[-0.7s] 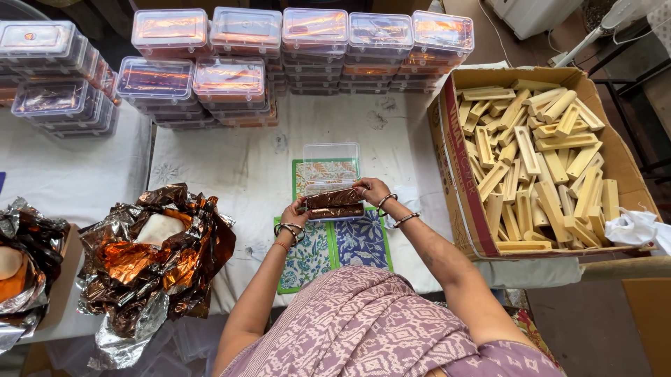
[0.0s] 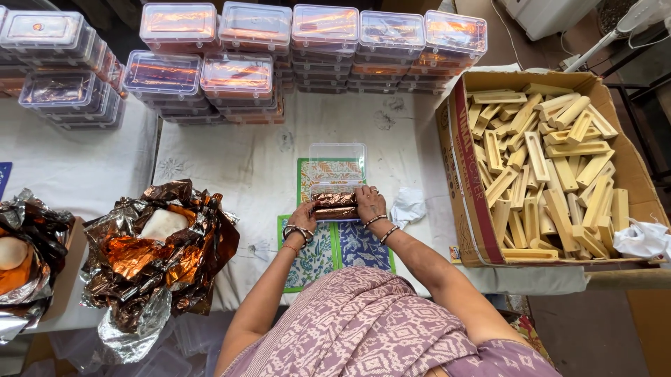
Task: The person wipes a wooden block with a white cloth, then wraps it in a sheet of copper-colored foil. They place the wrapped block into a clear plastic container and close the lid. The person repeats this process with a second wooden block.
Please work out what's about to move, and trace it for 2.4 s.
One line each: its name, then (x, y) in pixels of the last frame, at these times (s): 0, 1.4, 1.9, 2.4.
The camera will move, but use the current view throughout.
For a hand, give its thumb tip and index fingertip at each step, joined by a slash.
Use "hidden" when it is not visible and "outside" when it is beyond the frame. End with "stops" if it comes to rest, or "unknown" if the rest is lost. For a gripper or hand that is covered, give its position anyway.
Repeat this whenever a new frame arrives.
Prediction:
copper foil-wrapped block: (334, 200) (343, 196) (347, 194) (346, 175)
clear plastic container with hinged lid: (337, 199) (343, 198) (346, 197) (345, 178)
left hand: (312, 215)/(319, 200) (325, 207)/(316, 192) (334, 204)/(315, 192) (323, 188)/(315, 175)
right hand: (360, 197)/(357, 192) (368, 209)/(374, 200) (370, 206)/(370, 207) (378, 187)/(369, 187)

